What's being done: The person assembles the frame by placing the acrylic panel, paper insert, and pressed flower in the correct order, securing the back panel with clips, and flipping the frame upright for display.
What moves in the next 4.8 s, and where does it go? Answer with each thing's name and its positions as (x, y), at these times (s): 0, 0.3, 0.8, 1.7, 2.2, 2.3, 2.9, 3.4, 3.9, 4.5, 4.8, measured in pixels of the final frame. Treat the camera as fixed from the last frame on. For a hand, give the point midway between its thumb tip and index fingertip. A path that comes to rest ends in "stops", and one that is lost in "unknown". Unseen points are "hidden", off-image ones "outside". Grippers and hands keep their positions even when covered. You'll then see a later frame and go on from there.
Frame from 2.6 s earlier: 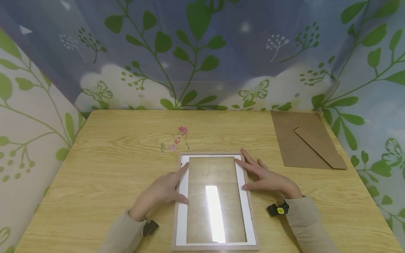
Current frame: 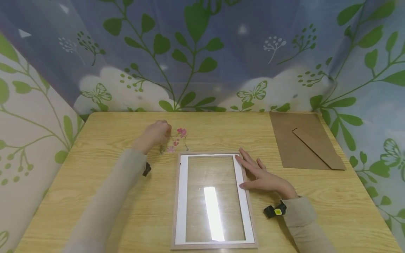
bright pink pressed flower sprig: (178, 136) (179, 136) (178, 132) (178, 129) (185, 132) (189, 136) (215, 173) stops
left hand: (169, 135) (171, 136) (171, 136) (167, 135) (174, 142) (177, 143) (200, 168) (206, 173) (199, 152) (189, 142) (187, 142)

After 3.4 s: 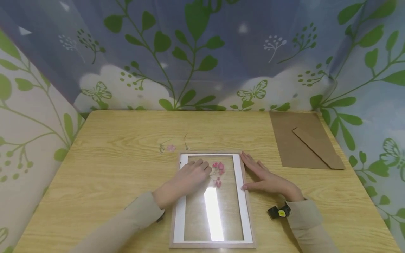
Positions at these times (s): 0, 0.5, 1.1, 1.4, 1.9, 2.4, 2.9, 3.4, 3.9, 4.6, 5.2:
thin dried stem with tiny pale buds: (185, 144) (185, 144) (186, 145) (187, 143) (189, 138) (188, 139) (190, 139) (189, 138) (189, 136) hidden hidden
left hand: (206, 172) (199, 151) (189, 141) (187, 141) (180, 141) stops

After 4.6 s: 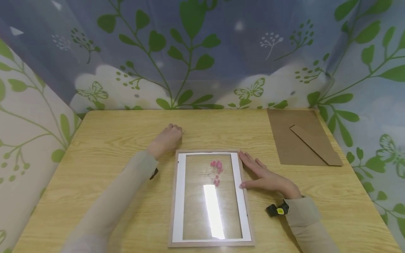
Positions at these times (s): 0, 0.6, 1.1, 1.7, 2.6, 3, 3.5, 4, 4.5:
left hand: (179, 137) (180, 137) (179, 134) (191, 146) (199, 169) (202, 181) (201, 179) (201, 179) (205, 177)

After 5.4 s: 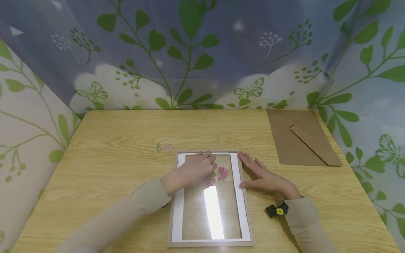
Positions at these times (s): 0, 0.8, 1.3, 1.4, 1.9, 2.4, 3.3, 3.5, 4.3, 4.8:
left hand: (211, 167) (205, 160) (205, 159) (205, 158) (205, 159) (203, 154) (196, 172) (199, 181) (206, 183) (209, 178)

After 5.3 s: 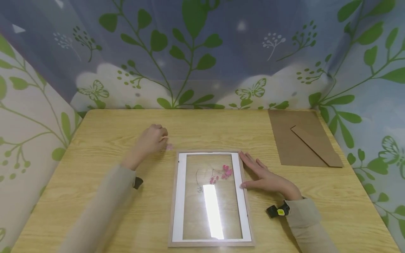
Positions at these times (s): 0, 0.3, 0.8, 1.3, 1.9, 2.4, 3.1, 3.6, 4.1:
small green pressed leaf sprig: (160, 147) (160, 147) hidden hidden hidden (222, 196) (221, 199) (221, 202) (219, 197)
left hand: (171, 138) (164, 140) (161, 138) (177, 140) (223, 173) (231, 202) (219, 191) (223, 192) (209, 167)

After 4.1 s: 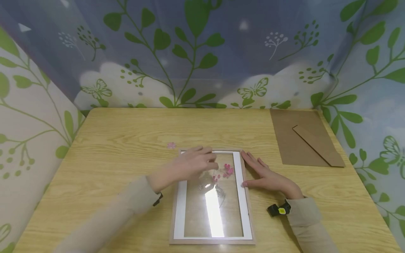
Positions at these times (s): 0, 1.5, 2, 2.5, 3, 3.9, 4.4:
pale pink pressed blossom: (171, 145) (172, 146) (177, 154) (194, 184) (203, 205) stops
left hand: (210, 165) (175, 145) (178, 152) (196, 181) (205, 198) (203, 202) (182, 186)

